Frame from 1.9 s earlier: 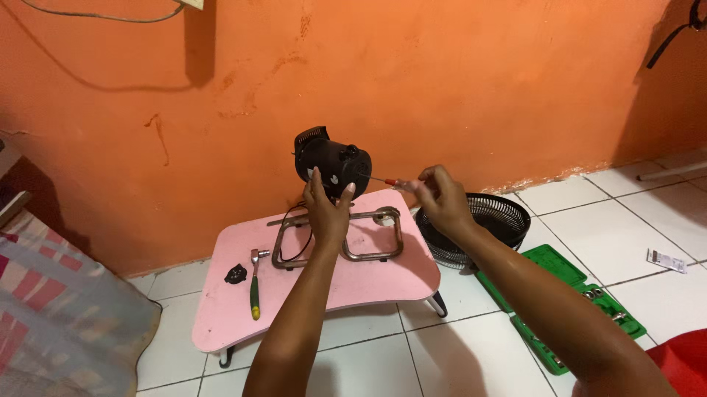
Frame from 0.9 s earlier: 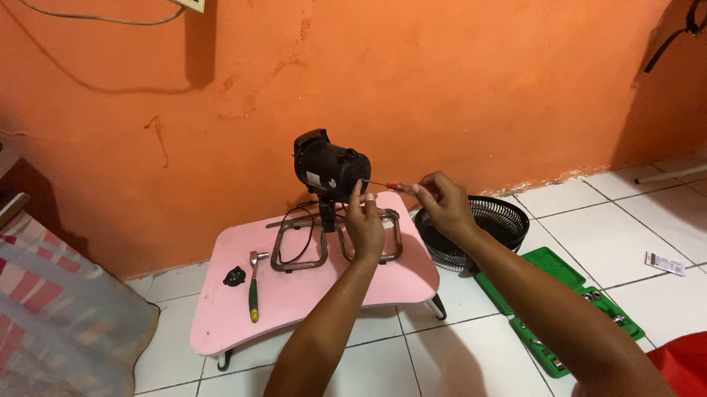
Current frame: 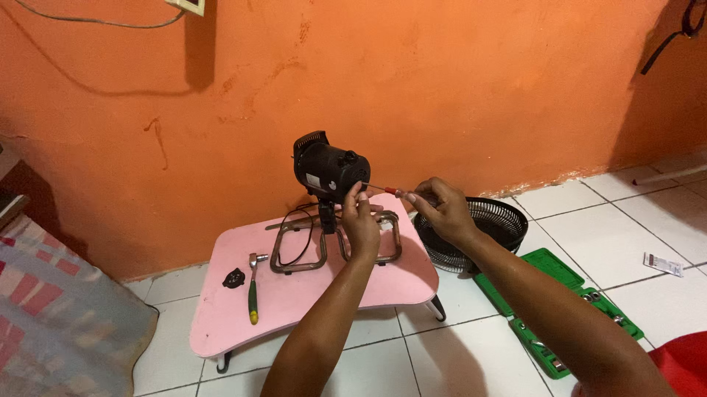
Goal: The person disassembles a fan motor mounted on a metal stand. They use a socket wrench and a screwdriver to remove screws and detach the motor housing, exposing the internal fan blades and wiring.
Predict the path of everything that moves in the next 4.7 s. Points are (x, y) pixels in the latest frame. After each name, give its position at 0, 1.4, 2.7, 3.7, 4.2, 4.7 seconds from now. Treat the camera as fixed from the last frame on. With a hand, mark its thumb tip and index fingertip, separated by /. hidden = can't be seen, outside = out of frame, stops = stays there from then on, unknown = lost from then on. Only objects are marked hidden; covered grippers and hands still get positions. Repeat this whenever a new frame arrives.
red and clear screwdriver: (398, 192) (400, 190) (397, 191) (399, 193) (406, 197) (376, 202)
small metal screw: hidden hidden (365, 180) (366, 183) (369, 192) (322, 198)
left hand: (362, 195)/(363, 183) (363, 194)/(363, 181) (363, 193)/(362, 182) (360, 191)/(365, 183) (367, 189)/(367, 192) (324, 195)/(317, 196)
right hand: (411, 196)/(417, 194) (413, 193)/(419, 193) (411, 190)/(415, 189) (410, 202)/(413, 195) (421, 200)/(424, 199) (395, 197)/(396, 200)

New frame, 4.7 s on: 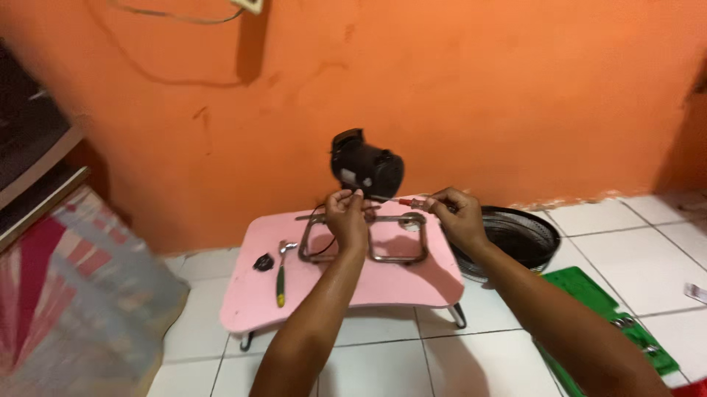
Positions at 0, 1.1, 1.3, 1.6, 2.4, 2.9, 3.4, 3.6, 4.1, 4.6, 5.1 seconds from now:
red and clear screwdriver: (411, 203) (343, 220) (343, 217) (372, 176) (389, 152) (388, 152) (390, 152) (396, 136) (398, 119) (386, 122) (385, 127)
small metal screw: (359, 194) hidden hidden hidden (271, 273) stops
left hand: (360, 192)/(353, 192) (271, 273)/(270, 265) (271, 275)/(267, 265) (280, 242)/(272, 234) (386, 165)/(378, 161) (382, 160)/(375, 157) (380, 160)/(376, 159) (381, 162)/(376, 150) (382, 168)/(377, 151) (383, 170)/(379, 161) (383, 172)/(377, 164)
right hand: (430, 200)/(431, 203) (351, 227)/(358, 220) (352, 225)/(361, 215) (382, 188)/(391, 182) (392, 159)/(395, 157) (390, 160)/(392, 155) (389, 160)/(392, 157) (409, 143)/(409, 136) (407, 96)/(414, 87) (382, 103)/(389, 86) (381, 100)/(387, 91)

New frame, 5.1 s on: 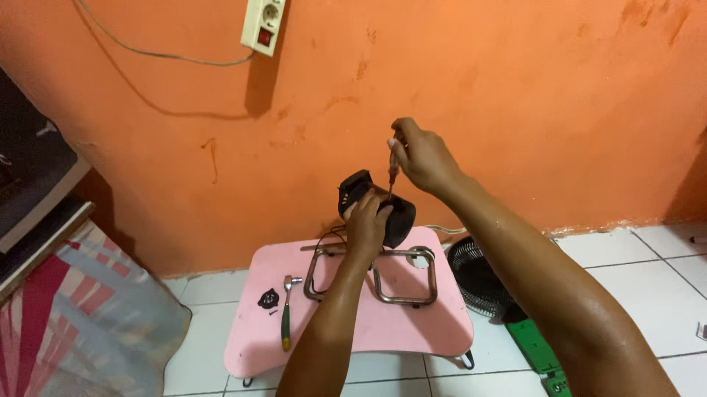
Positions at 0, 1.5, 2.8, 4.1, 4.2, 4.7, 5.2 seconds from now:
left hand: (389, 208)/(383, 199) (390, 210)/(385, 202) (392, 211)/(387, 203) (388, 207)/(390, 195) (386, 208)/(389, 196) (393, 201)/(387, 198) (388, 190)/(384, 196)
right hand: (389, 141)/(396, 130) (388, 146)/(394, 132) (384, 151)/(390, 136) (401, 202)/(394, 184) (396, 219)/(394, 191) (390, 228)/(392, 196) (390, 229)/(391, 196)

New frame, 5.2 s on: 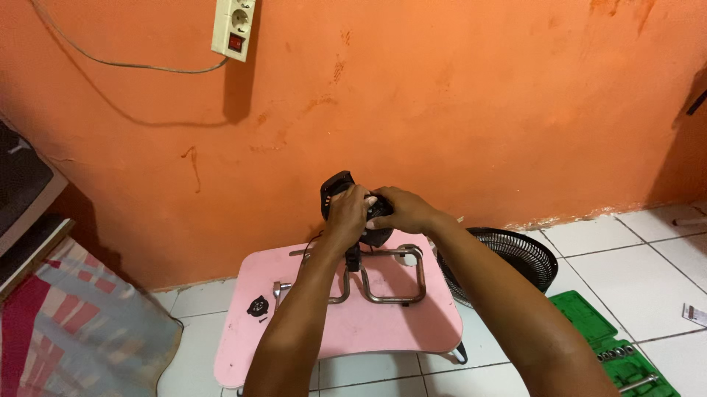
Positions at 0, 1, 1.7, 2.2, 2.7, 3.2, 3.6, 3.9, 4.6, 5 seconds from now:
red and clear screwdriver: hidden hidden hidden (298, 267) (302, 281) (301, 304) (304, 306) (309, 298) (413, 184) (416, 194)
small round black knob: (379, 205) (381, 199) (368, 181) (277, 273) (245, 317) (242, 319) (255, 327) stops
left hand: (368, 189)/(365, 195) (371, 194)/(364, 187) (358, 191)/(358, 190) (283, 261)/(284, 258) (264, 315)/(258, 308) (262, 310)/(255, 311) (254, 306)/(244, 302) (289, 311)/(279, 296) (336, 232)/(326, 223) (331, 226)/(328, 220)
right hand: (371, 227)/(372, 195) (381, 197)/(388, 197) (371, 173)/(377, 176) (300, 269)/(297, 263) (305, 279)/(311, 269) (309, 305)/(317, 306) (305, 312)/(316, 314) (314, 301)/(316, 297) (401, 203)/(403, 192) (374, 227)/(407, 194)

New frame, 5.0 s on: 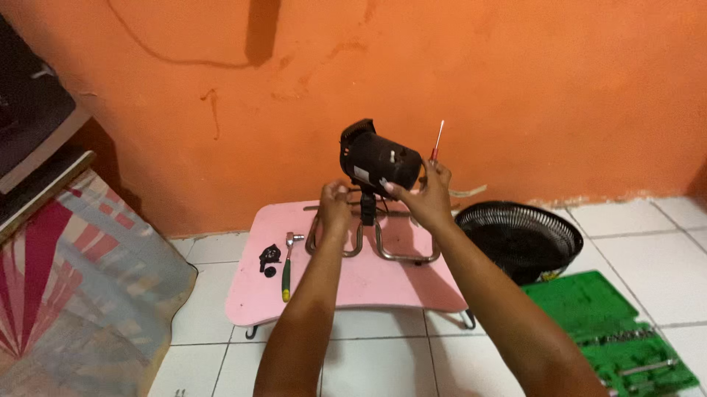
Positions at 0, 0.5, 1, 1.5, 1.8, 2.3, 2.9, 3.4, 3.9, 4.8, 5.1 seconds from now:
black fan motor on metal stand: (379, 164) (381, 167) (377, 165) (377, 166) (377, 167) (375, 167) (373, 167) (392, 168) (397, 172) (380, 182) (375, 184)
red and clear screwdriver: (434, 156) (432, 156) (428, 153) (429, 153) (427, 154) (427, 158) (427, 170) (437, 182) (435, 184) (424, 188) (420, 190)
left hand: (344, 185)/(342, 179) (356, 189)/(345, 170) (353, 188)/(338, 164) (347, 185)/(340, 174) (346, 184)/(341, 174) (346, 191)/(340, 182) (376, 211)/(359, 206) (379, 203)/(365, 195) (384, 208)/(384, 203) (388, 214)/(376, 202) (381, 210)/(377, 204)
right hand: (388, 186)/(425, 156) (386, 185)/(426, 158) (383, 187)/(426, 160) (387, 185)/(426, 158) (388, 186)/(425, 160) (386, 186)/(422, 163) (403, 186)/(421, 172) (438, 185)/(430, 198) (429, 198)/(425, 192) (400, 203)/(403, 204) (395, 212)/(404, 207)

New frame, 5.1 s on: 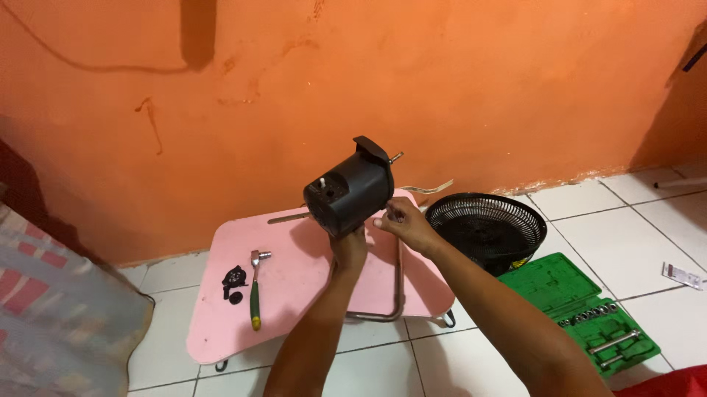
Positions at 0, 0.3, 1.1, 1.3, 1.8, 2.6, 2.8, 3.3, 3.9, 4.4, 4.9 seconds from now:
black fan motor on metal stand: (350, 194) (337, 194) (330, 191) (330, 187) (338, 189) (341, 186) (340, 188) (336, 188) (338, 188) (340, 189) (337, 184)
red and clear screwdriver: (398, 194) (395, 196) (414, 213) (416, 208) (404, 184) (395, 184) (392, 184) (381, 198) (384, 197) (387, 204) (388, 189)
left hand: (358, 219)/(353, 212) (358, 216)/(350, 207) (351, 231)/(356, 216) (353, 215)/(356, 219) (290, 206)/(303, 195) (308, 183)/(303, 173) (315, 185)/(287, 168) (349, 225)/(318, 177) (353, 223)/(318, 181) (352, 223)/(318, 178) (348, 217)/(290, 184)
right hand: (373, 221)/(382, 213) (385, 224)/(388, 200) (421, 218)/(414, 207) (415, 217)/(408, 213) (378, 226)/(395, 187) (351, 226)/(378, 182) (365, 225)/(381, 183) (368, 216)/(367, 203) (364, 220)/(367, 196) (380, 205)/(378, 198) (349, 229)/(367, 194)

